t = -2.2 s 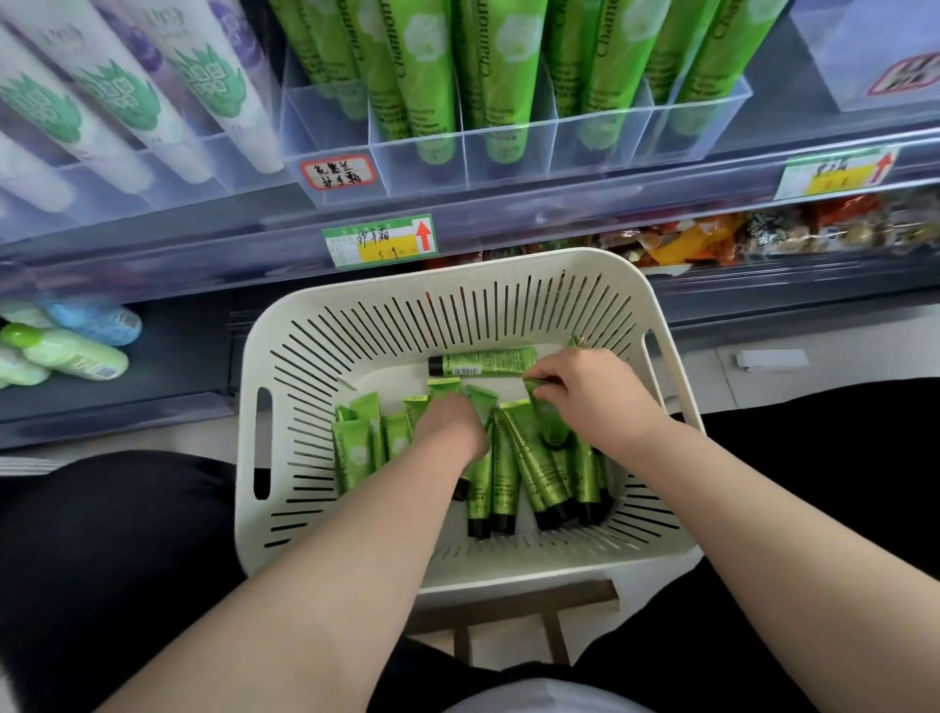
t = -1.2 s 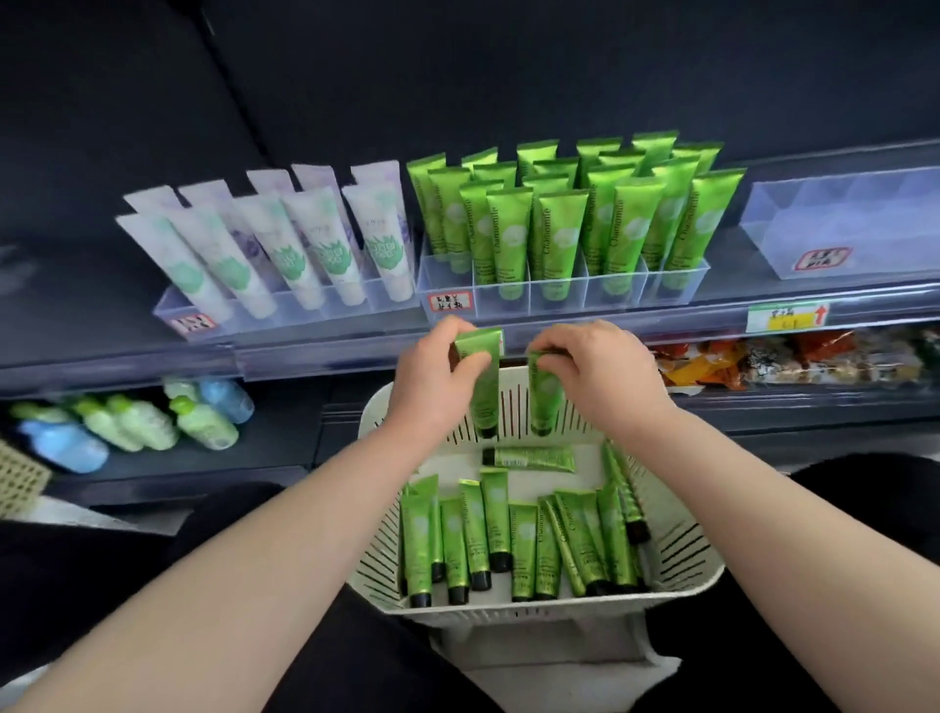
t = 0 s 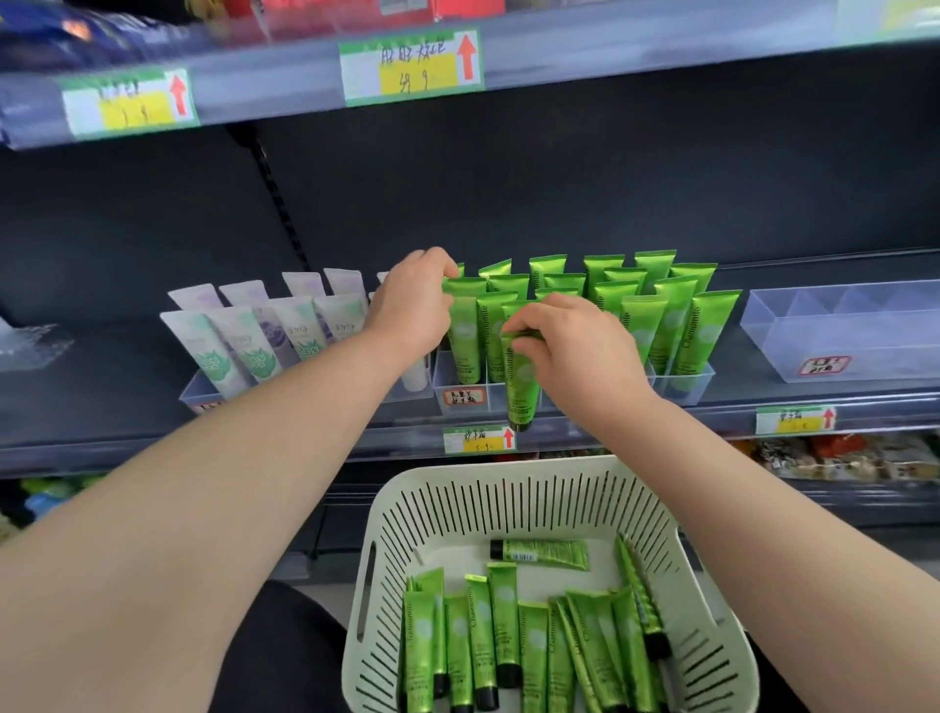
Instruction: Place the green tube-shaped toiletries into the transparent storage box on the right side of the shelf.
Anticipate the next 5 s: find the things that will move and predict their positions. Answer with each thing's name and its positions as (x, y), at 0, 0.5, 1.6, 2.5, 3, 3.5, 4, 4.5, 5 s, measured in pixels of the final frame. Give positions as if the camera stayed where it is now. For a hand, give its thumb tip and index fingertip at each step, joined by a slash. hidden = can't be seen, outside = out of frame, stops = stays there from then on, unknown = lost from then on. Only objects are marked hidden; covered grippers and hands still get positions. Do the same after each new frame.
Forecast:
clear divided storage box: (573, 385) (573, 385) (573, 385) (569, 391) (570, 391) (568, 374) (563, 346) (560, 325) (555, 310)
green tube with black cap: (520, 382) (470, 327) (461, 278) stops
left hand: (443, 290)/(451, 266) (395, 340)/(420, 319) (431, 369)/(453, 345) (532, 440)/(507, 379) (547, 439)/(511, 371) (545, 414)/(510, 353) (545, 386)/(511, 332) (542, 364)/(509, 314) (538, 348)/(508, 301)
right hand: (518, 329)/(507, 322) (462, 265)/(453, 258) (544, 341)/(527, 330) (598, 414)/(615, 362) (593, 415)/(613, 366) (587, 392)/(606, 348) (581, 361)/(601, 323) (577, 340)/(595, 304) (571, 325)/(590, 293)

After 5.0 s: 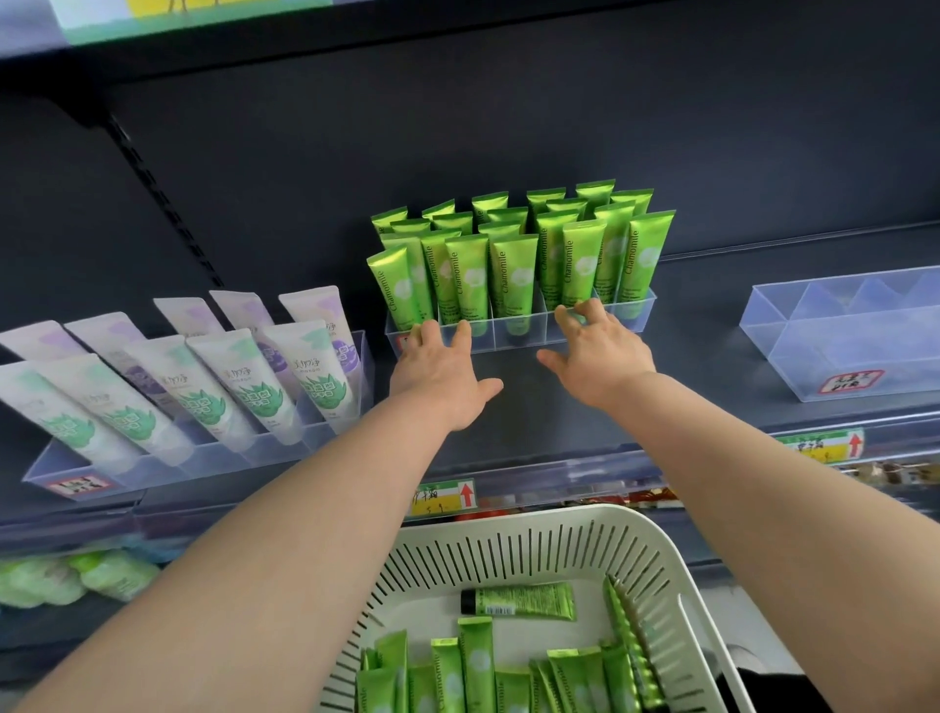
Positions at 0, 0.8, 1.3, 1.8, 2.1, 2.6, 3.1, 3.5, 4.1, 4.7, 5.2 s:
clear divided storage box: (855, 335) (855, 335) outside (747, 361) (741, 359) (612, 376) (533, 391) (541, 394) stops
green tube with black cap: (573, 682) (573, 682) (573, 682) (573, 682) (573, 682) (573, 682) (573, 682) (573, 682) (573, 682) outside (609, 664)
left hand: (500, 373)/(461, 314) (562, 379)/(532, 319) (631, 387)/(603, 316) (632, 389)/(618, 323) (668, 440)/(653, 385) (541, 458)/(511, 407) (453, 460)/(423, 410) (487, 525)/(491, 482) (483, 640)/(483, 616) (489, 644)/(493, 614) (534, 666)/(549, 629)
right hand: (539, 343)/(561, 299) (648, 359)/(682, 311) (751, 363)/(801, 344) (750, 401)/(725, 346) (764, 426)/(751, 365) (672, 436)/(652, 400) (583, 450)/(559, 405) (590, 530)/(548, 479) (605, 670)/(556, 615) (564, 680)/(555, 653) (593, 627)/(579, 599)

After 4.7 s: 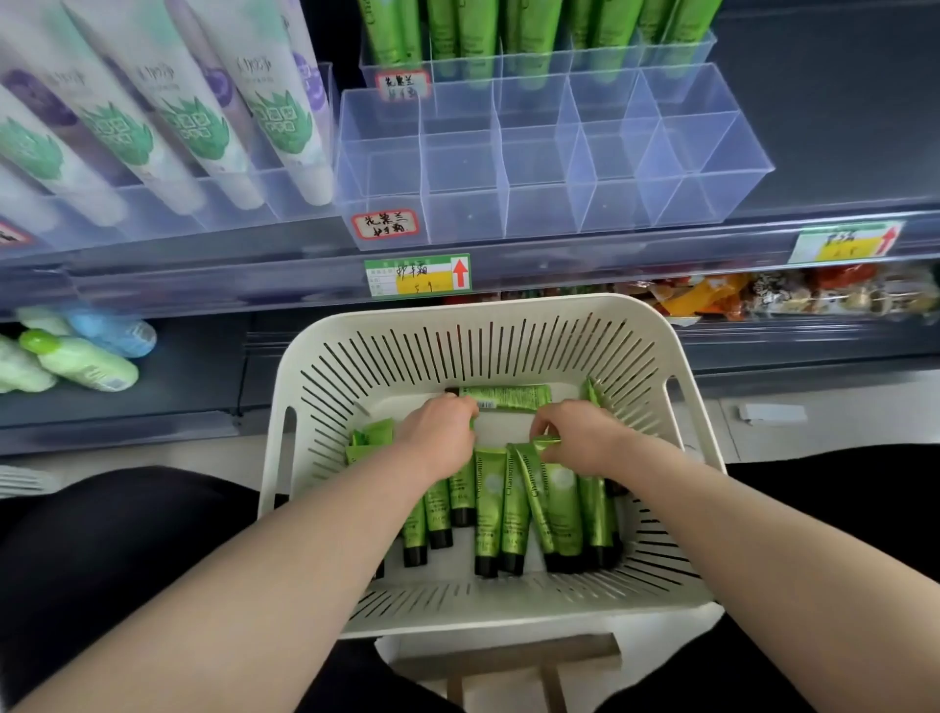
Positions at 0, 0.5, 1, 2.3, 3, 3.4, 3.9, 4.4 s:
green tube with black cap: (561, 503) (587, 439) (574, 436) outside outside (731, 36) (723, 48) (723, 66)
green tube with black cap: (533, 503) (546, 509) (536, 482) outside (693, 25) (679, 42) stops
left hand: (472, 426)/(476, 405) (511, 447)/(526, 421) (515, 427)/(511, 422) outside outside outside outside (582, 133)/(604, 86)
right hand: (540, 453)/(533, 435) (577, 407)/(565, 386) (564, 406)/(552, 387) outside outside outside outside (688, 144)/(664, 93)

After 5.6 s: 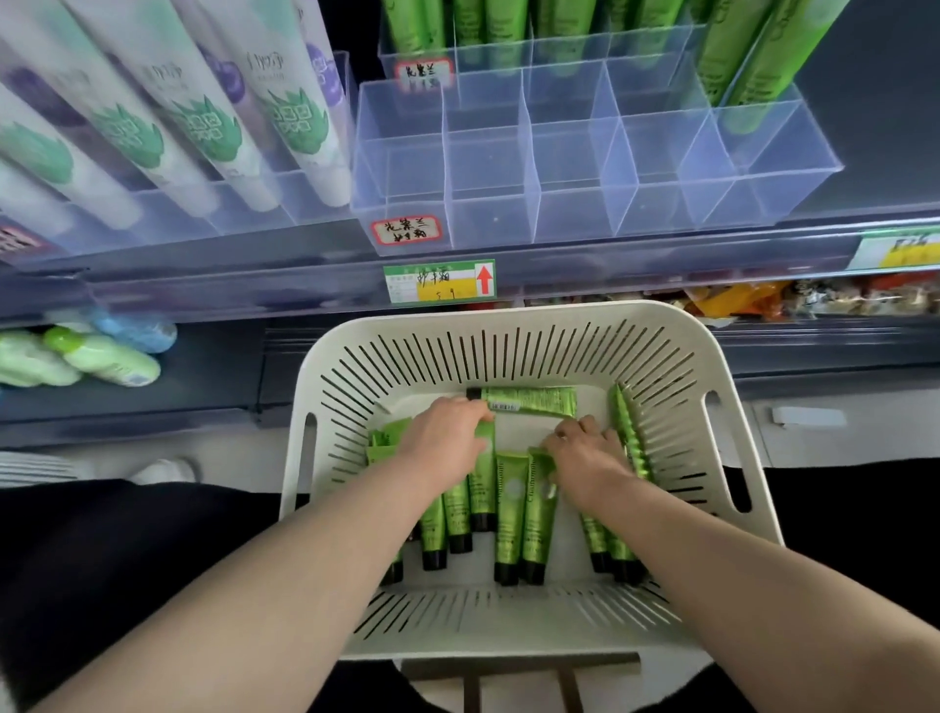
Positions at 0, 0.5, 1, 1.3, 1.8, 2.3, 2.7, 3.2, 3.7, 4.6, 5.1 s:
green tube with black cap: (539, 515) (565, 468) (592, 460) (589, 462) (650, 417) outside outside outside outside (698, 38) (692, 60)
green tube with black cap: (510, 516) (510, 516) (510, 516) (519, 524) (558, 443) (767, 11) outside (662, 15) (640, 31) stops
left hand: (490, 435)/(492, 409) (484, 444)/(507, 417) (494, 464)/(505, 445) (515, 470)/(515, 447) (538, 335)/(551, 323) outside outside outside outside (592, 26)/outside (552, 305)/(572, 275)
right hand: (562, 470)/(551, 440) (579, 425)/(556, 403) (603, 430)/(582, 412) (608, 433)/(572, 413) (685, 361)/(645, 322) outside outside outside outside outside (643, 285)/(619, 251)

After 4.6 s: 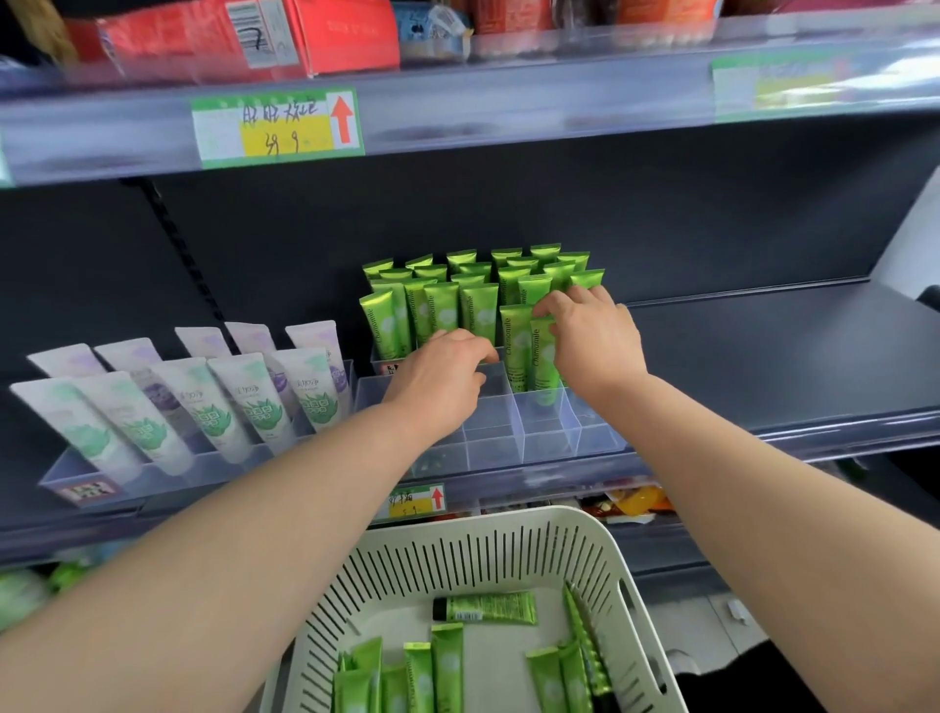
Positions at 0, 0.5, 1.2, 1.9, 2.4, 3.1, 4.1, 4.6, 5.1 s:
green tube with black cap: (448, 667) (448, 667) (448, 667) (460, 690) (479, 664) (514, 626) (536, 369) (535, 374) (522, 364)
green tube with black cap: (420, 678) (420, 678) (420, 678) (420, 678) outside (446, 641) (469, 344) (473, 352) (470, 355)
left hand: (480, 365)/(494, 348) (478, 516)/(491, 494) (398, 645)/(404, 620) (397, 649)/(404, 620) (403, 682)/(406, 652) (449, 602)/(455, 579) (453, 315)/(457, 281) (458, 324)/(473, 303) (454, 319)/(451, 281)
right hand: (569, 326)/(540, 301) (536, 498)/(518, 476) (473, 695)/(426, 670) (472, 697)/(462, 644) (475, 657)/(476, 624) (508, 594)/(499, 561) (546, 343)/(531, 312) (546, 346)/(530, 315) (534, 334)/(520, 302)

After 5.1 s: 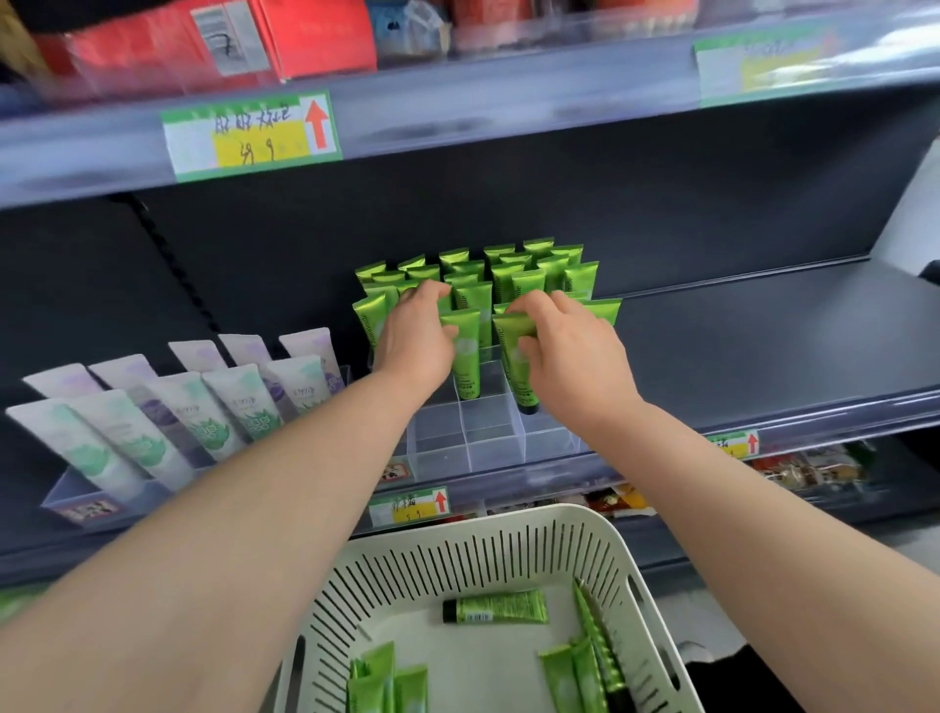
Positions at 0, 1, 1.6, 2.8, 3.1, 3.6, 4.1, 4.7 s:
green tube with black cap: (517, 362) (487, 362) (489, 378) stops
green tube with black cap: (495, 609) (495, 609) (495, 609) (495, 609) (495, 609) (483, 635) (484, 640) (514, 658)
green tube with black cap: (411, 689) (411, 689) (411, 689) (411, 689) (411, 689) (411, 689) (411, 689) outside
left hand: (447, 320)/(443, 281) (415, 384)/(429, 363) (418, 417)/(434, 389) (437, 614)/(449, 587) (430, 630)/(448, 607) (422, 640)/(432, 617) (393, 684)/(410, 674) outside/(444, 696)
right hand: (527, 331)/(512, 299) (501, 334)/(482, 302) (511, 376)/(488, 332) (543, 623)/(511, 582) (537, 642)/(511, 598) (539, 656)/(519, 621) (498, 625)/(497, 618) (517, 636)/(500, 618)

